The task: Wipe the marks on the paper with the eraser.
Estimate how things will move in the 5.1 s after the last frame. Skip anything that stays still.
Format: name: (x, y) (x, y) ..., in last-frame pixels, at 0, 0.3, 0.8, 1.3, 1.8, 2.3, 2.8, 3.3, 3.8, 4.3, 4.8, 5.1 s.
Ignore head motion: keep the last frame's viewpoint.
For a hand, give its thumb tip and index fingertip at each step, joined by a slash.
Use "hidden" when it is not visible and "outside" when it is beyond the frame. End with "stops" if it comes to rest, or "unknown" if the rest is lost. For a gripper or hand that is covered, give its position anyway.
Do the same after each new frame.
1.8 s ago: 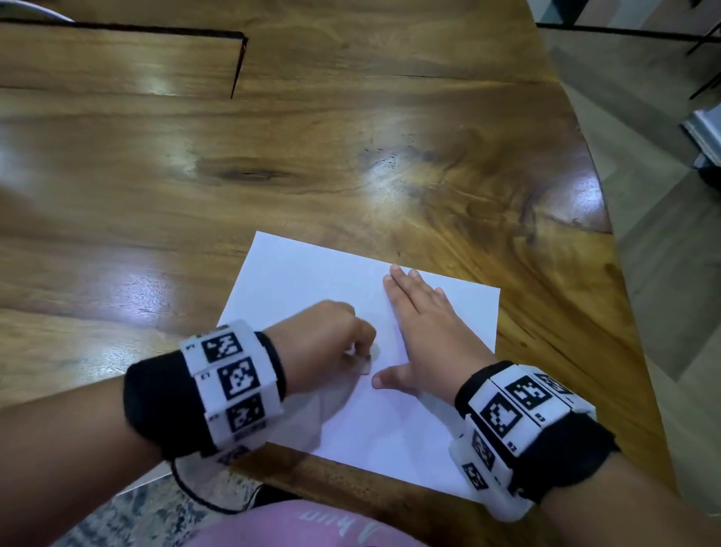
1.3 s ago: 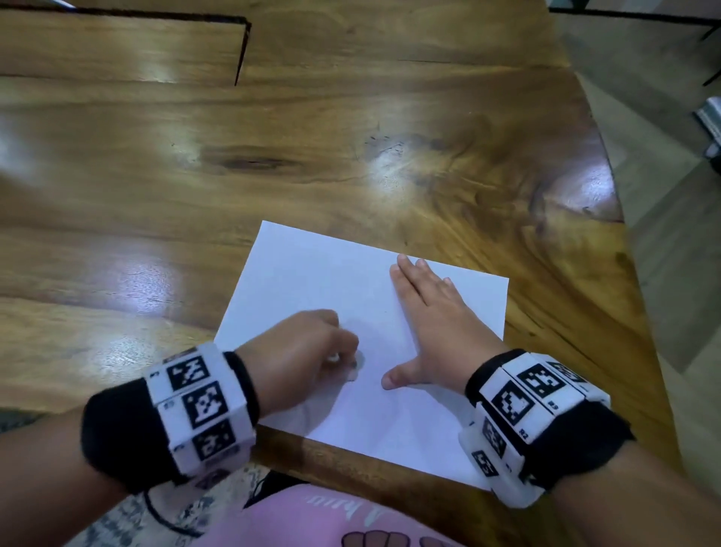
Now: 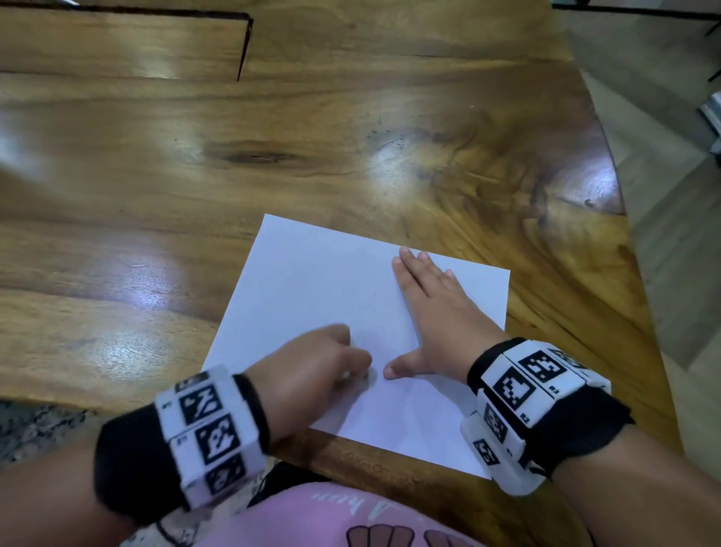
small white eraser: (371, 376) (363, 382) (383, 389) (374, 389) (358, 374) (389, 320) (399, 323) (401, 343) (385, 384) (364, 397) (393, 367) (390, 337)
left hand: (367, 376)/(359, 387) (362, 380)/(357, 386) (369, 387)/(360, 392) (363, 390)/(362, 397) (353, 373)/(353, 379) (395, 312)/(386, 319) (403, 316)/(398, 320) (402, 344)/(397, 350) (375, 385)/(368, 390) (353, 404)/(357, 412) (387, 371)/(381, 374) (388, 353)/(387, 343)
right hand: (378, 373)/(394, 251) (392, 385)/(413, 261) (397, 395)/(420, 265) (397, 396)/(418, 265) (397, 394)/(421, 265) (397, 394)/(421, 263) (398, 395)/(421, 264) (398, 396)/(421, 265) (397, 397)/(420, 266) (397, 397)/(421, 265) (401, 394)/(422, 264) (436, 397)/(470, 270)

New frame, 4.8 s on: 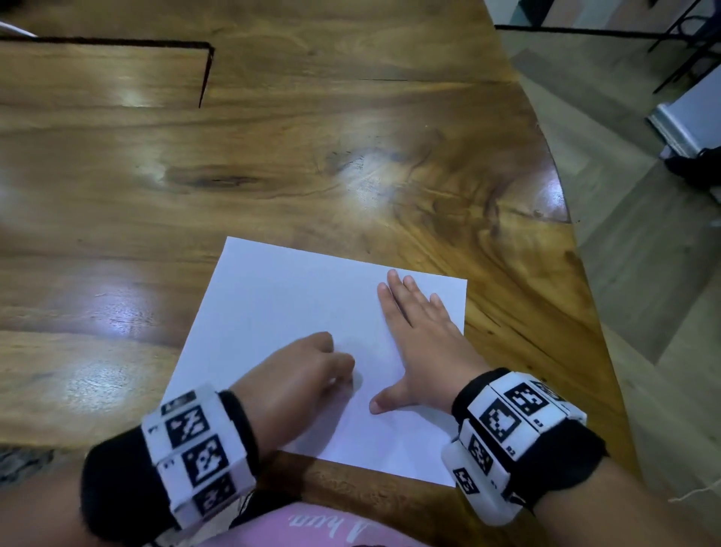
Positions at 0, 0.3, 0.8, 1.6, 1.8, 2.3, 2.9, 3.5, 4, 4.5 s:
small white eraser: (355, 381) (352, 352) (373, 339) (364, 302) (364, 314) (371, 309) (349, 304) (363, 289) (366, 355) (373, 388)
left hand: (349, 385)/(343, 389) (350, 368)/(349, 358) (372, 334)/(374, 335) (371, 294)/(367, 294) (366, 305)/(361, 314) (371, 303)/(371, 304) (355, 300)/(355, 297) (366, 285)/(366, 282) (363, 346)/(358, 354) (364, 385)/(356, 389)
right hand: (365, 407)/(381, 278) (399, 408)/(427, 282) (397, 413)/(420, 284) (394, 414)/(402, 290) (394, 417)/(402, 292) (394, 415)/(403, 292) (385, 408)/(388, 279) stops

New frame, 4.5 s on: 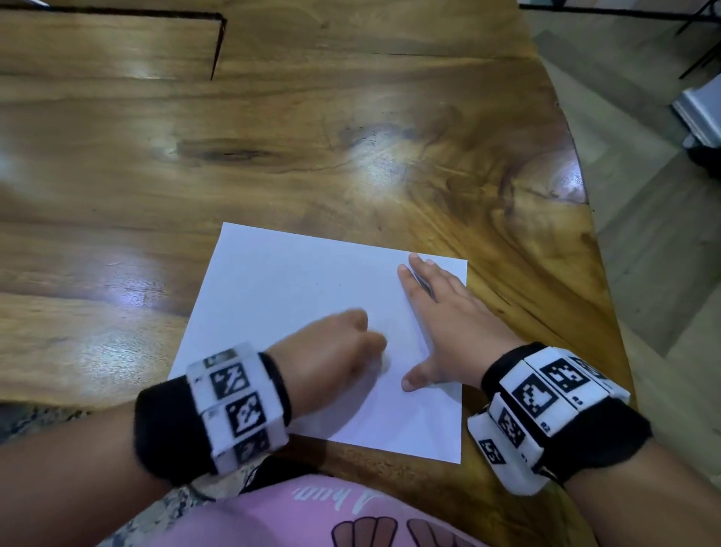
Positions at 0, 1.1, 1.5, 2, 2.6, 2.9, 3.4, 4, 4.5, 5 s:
small white eraser: (382, 362) (362, 374) (383, 398) (395, 383) (389, 365) (362, 367) (369, 362) (391, 346) (381, 375) (406, 280)
left hand: (373, 359)/(365, 362) (355, 373)/(345, 383) (372, 408)/(362, 410) (389, 378)/(375, 388) (380, 365)/(370, 373) (355, 367)/(359, 372) (365, 364)/(364, 369) (382, 340)/(375, 349) (373, 374)/(373, 377) (403, 276)/(403, 277)
right hand: (395, 384)/(400, 258) (396, 384)/(401, 258) (396, 384)/(401, 258) (396, 384)/(402, 259) (396, 385)/(401, 260) (396, 386)/(401, 261) (394, 386)/(401, 260) (395, 385)/(401, 258) (412, 362)/(431, 253) (402, 369)/(429, 256)

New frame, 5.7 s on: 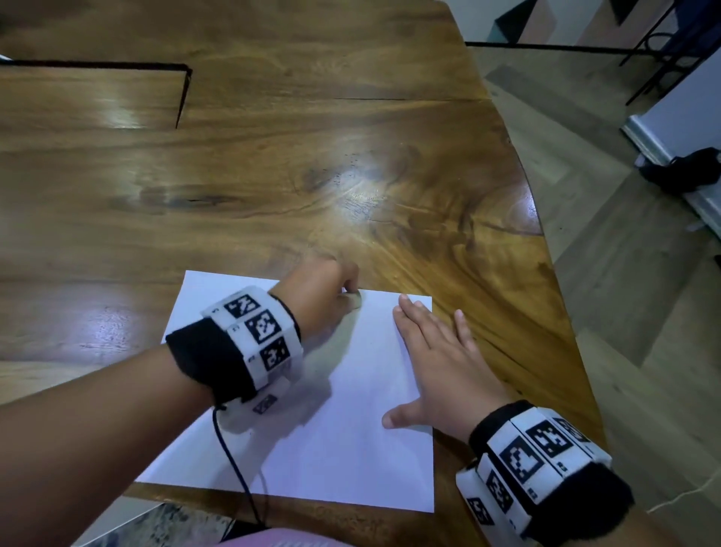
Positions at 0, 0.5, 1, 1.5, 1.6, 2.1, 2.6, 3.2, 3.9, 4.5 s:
small white eraser: (355, 300) (338, 310) (379, 355) (383, 371) (382, 372) (381, 313) (387, 313) (379, 347) (377, 396) (369, 349)
left hand: (359, 296)/(355, 296) (341, 299)/(338, 302) (376, 346)/(377, 351) (378, 362)/(377, 365) (373, 365)/(372, 370) (387, 306)/(382, 303) (384, 309)/(381, 311) (374, 340)/(373, 343) (360, 395)/(367, 397) (366, 342)/(365, 346)
right hand: (372, 414)/(396, 294) (373, 414)/(395, 295) (373, 413)/(395, 294) (373, 414)/(395, 294) (376, 415)/(397, 295) (393, 430)/(414, 296) (391, 428)/(414, 297) (392, 429)/(414, 297) (391, 429)/(414, 296) (393, 437)/(413, 297)

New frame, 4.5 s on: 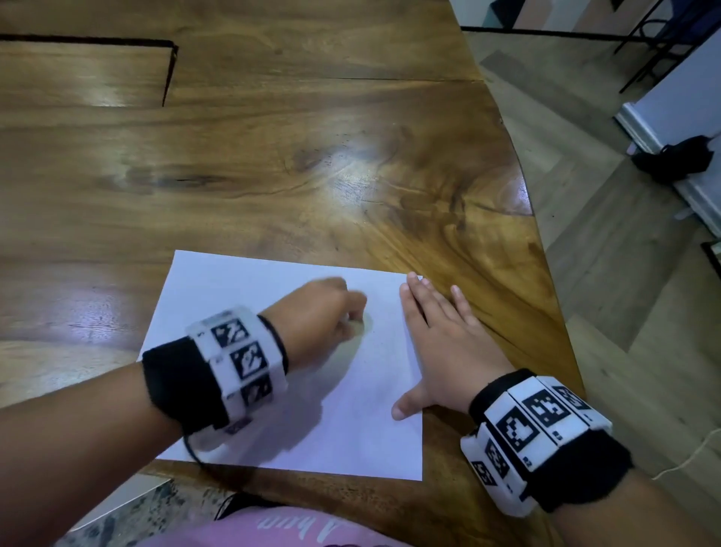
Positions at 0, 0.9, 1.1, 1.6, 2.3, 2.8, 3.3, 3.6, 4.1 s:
small white eraser: (360, 326) (364, 357) (359, 435) (365, 425) (389, 351) (392, 380) (380, 432) (408, 374) (396, 403)
left hand: (357, 319)/(356, 324) (362, 350)/(361, 356) (354, 443)/(348, 435) (355, 438)/(349, 425) (388, 342)/(384, 348) (400, 371)/(388, 381) (374, 420)/(370, 421) (410, 360)/(400, 368) (396, 393)/(393, 390)
right hand: (383, 411)/(404, 275) (384, 414)/(404, 278) (384, 417)/(405, 280) (382, 413)/(404, 278) (395, 429)/(404, 289) stops

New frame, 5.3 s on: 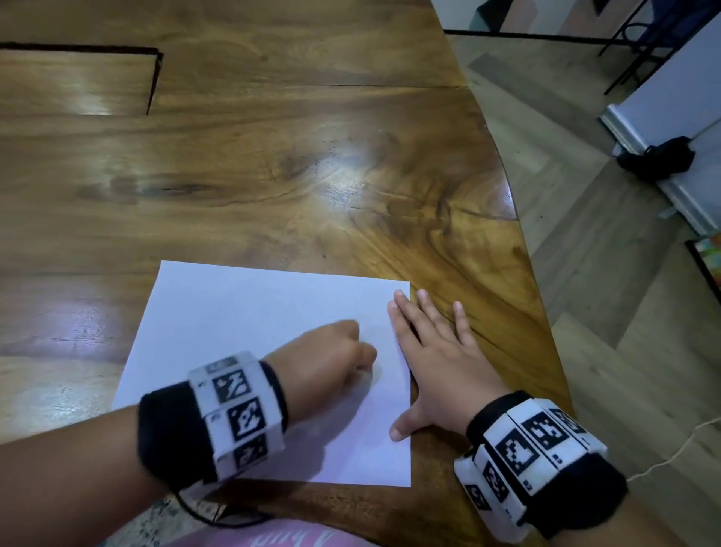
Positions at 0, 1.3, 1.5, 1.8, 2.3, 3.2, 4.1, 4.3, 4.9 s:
small white eraser: (371, 374) (376, 306) (375, 303) (387, 346) (391, 389) (392, 420) (381, 429) (388, 361) (380, 396)
left hand: (363, 363)/(363, 370) (379, 298)/(377, 296) (382, 295)/(378, 292) (390, 337)/(386, 340) (390, 382)/(392, 383) (393, 409)/(387, 413) (382, 427)/(384, 422) (394, 351)/(398, 345) (374, 390)/(371, 393)
right hand: (382, 434)/(392, 294) (390, 423)/(396, 285) (392, 427)/(395, 287) (390, 427)/(395, 287) (391, 431)/(396, 289) (391, 432)/(397, 290) (388, 440)/(396, 305) (389, 444)/(397, 304) (388, 448)/(398, 305)

